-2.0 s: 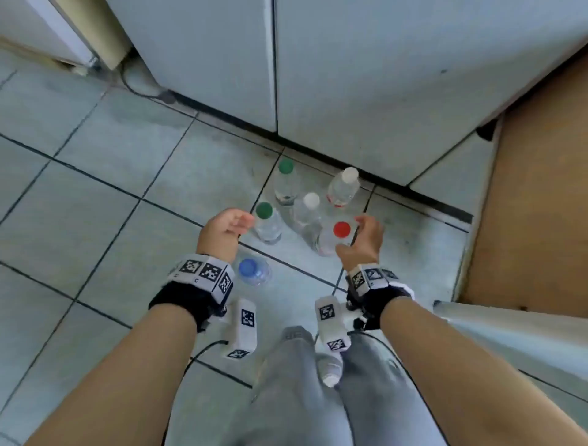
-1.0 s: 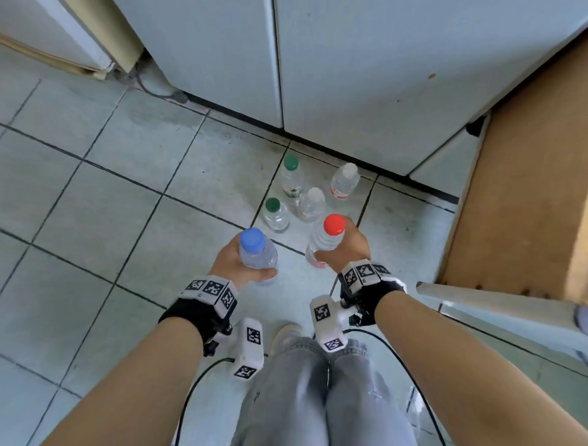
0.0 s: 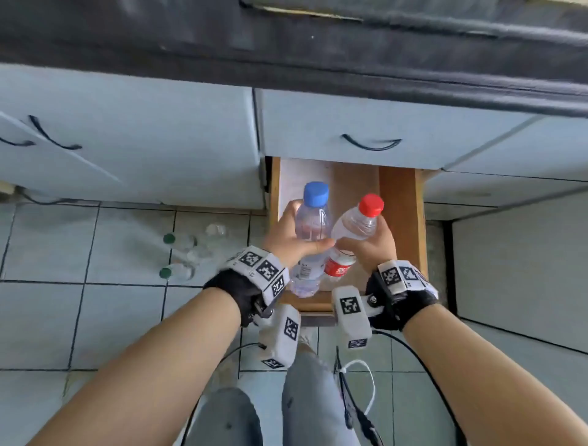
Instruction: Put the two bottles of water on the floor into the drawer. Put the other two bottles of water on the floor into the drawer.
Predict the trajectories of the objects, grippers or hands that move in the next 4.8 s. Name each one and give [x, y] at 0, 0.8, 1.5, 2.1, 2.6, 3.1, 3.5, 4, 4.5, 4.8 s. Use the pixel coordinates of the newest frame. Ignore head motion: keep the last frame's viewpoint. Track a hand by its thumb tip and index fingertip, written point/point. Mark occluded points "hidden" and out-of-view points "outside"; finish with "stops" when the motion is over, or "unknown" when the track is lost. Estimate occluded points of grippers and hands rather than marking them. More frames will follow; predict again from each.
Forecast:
clear bottle with light blue cap: [311, 239] [292, 233] [293, 239] stops
red-capped bottle with red label: [350, 236] [312, 244] [318, 219] stops
green-capped bottle with green label: [178, 272] [178, 272] [178, 272] [178, 272] [176, 283] [112, 289] [253, 254] [343, 263] [339, 249] [336, 253]
white-capped bottle with red-white label: [199, 255] [199, 255] [199, 255] [199, 255] [201, 268] [158, 267] [295, 226] [368, 255] [356, 243] [359, 246]
left hand: [345, 243]/[315, 210] [296, 247]/[284, 232] [158, 241]/[164, 230] [169, 267]/[164, 255] [160, 293]/[164, 285] [77, 298]/[89, 282] [244, 235]/[250, 223] [352, 243]/[347, 231] [342, 224]/[346, 207] [344, 243]/[347, 232]
right hand: [331, 243]/[346, 223] [310, 257]/[320, 238] [173, 241]/[165, 233] [186, 263]/[185, 250] [195, 270]/[195, 262] [130, 273]/[142, 250] [274, 226]/[283, 208] [365, 239]/[367, 235] [356, 224]/[359, 219] [356, 240]/[359, 229]

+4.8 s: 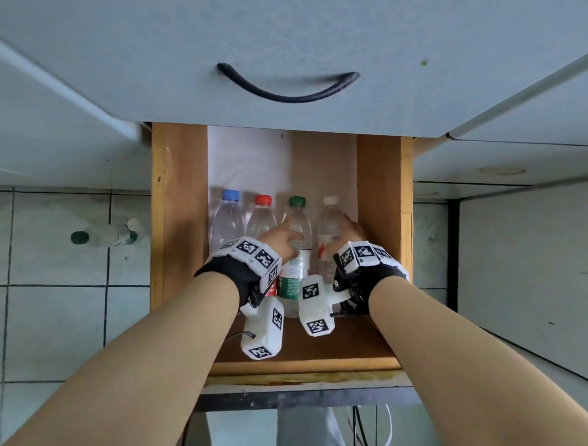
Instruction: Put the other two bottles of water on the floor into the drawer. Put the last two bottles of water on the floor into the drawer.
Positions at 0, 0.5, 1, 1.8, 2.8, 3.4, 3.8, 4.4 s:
white-capped bottle with red-white label: [330, 244] [342, 241] stops
green-capped bottle with green label: [103, 236] [103, 236] [103, 236] [70, 263] [144, 296] [241, 261] [243, 256] [238, 252]
white-capped bottle with red-white label: [135, 227] [135, 227] [135, 227] [120, 251] [257, 322] [305, 251] [317, 246] [314, 245]
left hand: [295, 252]/[305, 232] [54, 218]/[65, 196] outside/[11, 244] [44, 258]/[39, 251] [92, 298]/[69, 248] [257, 209]/[243, 199] [241, 236]/[232, 188] [240, 260]/[221, 198]
right hand: [315, 246]/[322, 226] [102, 232]/[80, 222] [91, 246]/[92, 232] [119, 248]/[127, 238] [233, 287]/[250, 263] [288, 217]/[304, 221] [299, 227]/[327, 206] [318, 246]/[330, 226]

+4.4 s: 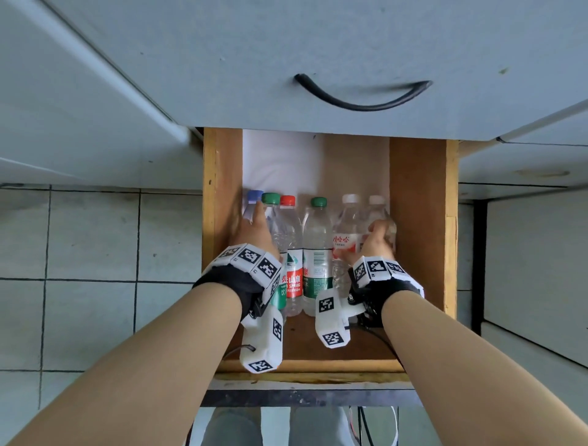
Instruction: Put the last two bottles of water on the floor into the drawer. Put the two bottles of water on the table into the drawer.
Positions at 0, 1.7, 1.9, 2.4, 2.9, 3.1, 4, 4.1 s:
green-capped bottle with green label: [274, 253] [268, 265] stops
white-capped bottle with red-white label: [348, 246] [344, 264] [344, 264] [344, 264] [344, 264] [344, 264] hidden hidden
white-capped bottle with red-white label: hidden hidden hidden hidden hidden hidden [300, 286] [316, 271]
white-capped bottle with red-white label: hidden hidden hidden hidden hidden hidden [406, 277] [388, 265]
left hand: [277, 261]/[258, 200] [274, 254]/[271, 223] [231, 208]/[244, 195] unknown
right hand: [352, 248]/[365, 228] [333, 257]/[327, 250] [307, 231]/[301, 237] unknown

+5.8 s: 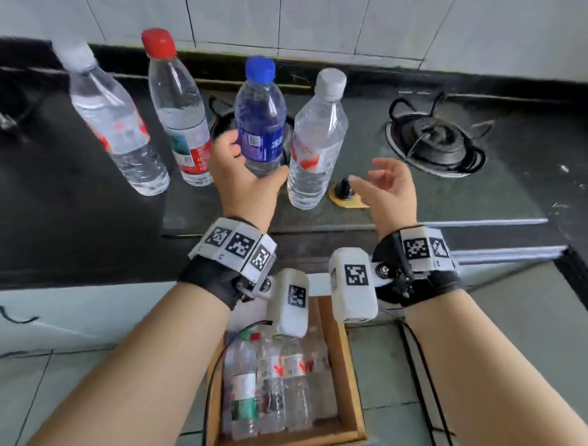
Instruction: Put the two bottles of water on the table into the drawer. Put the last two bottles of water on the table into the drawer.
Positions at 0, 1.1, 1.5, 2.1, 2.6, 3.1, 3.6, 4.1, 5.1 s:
blue-capped bottle with blue label: [260, 120] [262, 339] [256, 364] [256, 368] [253, 349] stops
white-capped bottle with red-white label: [316, 141] [314, 339] [318, 361] [311, 350] [296, 356] [267, 367] stops
white-capped bottle with red-white label: [112, 121] [112, 121] [112, 121] [112, 121] [112, 121] [113, 117] [121, 159] [239, 319] [284, 372]
red-capped bottle with red label: [180, 110] [180, 110] [180, 110] [180, 110] [180, 110] [184, 108] [189, 146] [285, 311] [309, 368]
left hand: [290, 169]/[249, 136] [277, 333]/[264, 317] [273, 358]/[253, 349] [269, 360]/[250, 364] [160, 245]/[165, 249] [136, 123]/[77, 108] [152, 177]/[123, 148] [244, 332]/[251, 305] [290, 369]/[274, 370]
right hand: [346, 177]/[365, 164] [295, 352]/[308, 326] [300, 363]/[326, 358] [294, 356]/[298, 346] [238, 245]/[228, 244] [165, 143]/[196, 117] [163, 181]/[199, 147] [270, 349]/[280, 301] [300, 374]/[321, 359]

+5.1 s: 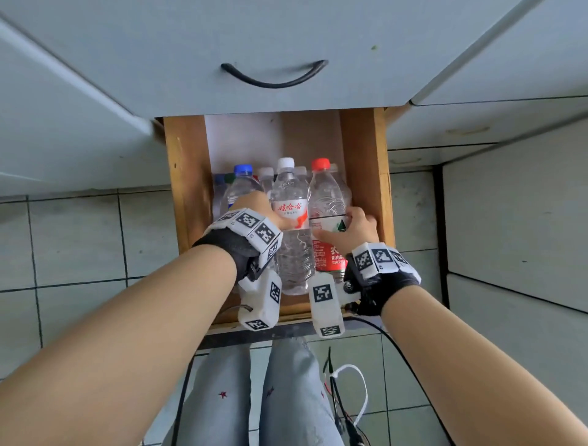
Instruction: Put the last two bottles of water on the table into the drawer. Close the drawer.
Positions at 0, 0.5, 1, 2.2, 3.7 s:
red-capped bottle with red label: [328, 221] [327, 225] [316, 275] [316, 275] hidden
wooden drawer with pale blue front: [280, 223] [280, 223] [280, 223] [282, 218] [276, 127]
left hand: [300, 222]/[277, 222] [279, 216]/[281, 223] [217, 304]/[219, 309] [243, 325]/[169, 281] [229, 175]/[206, 147]
right hand: [315, 228]/[345, 209] [330, 223]/[348, 205] [325, 314]/[328, 313] [324, 315]/[366, 256] [326, 170]/[331, 129]

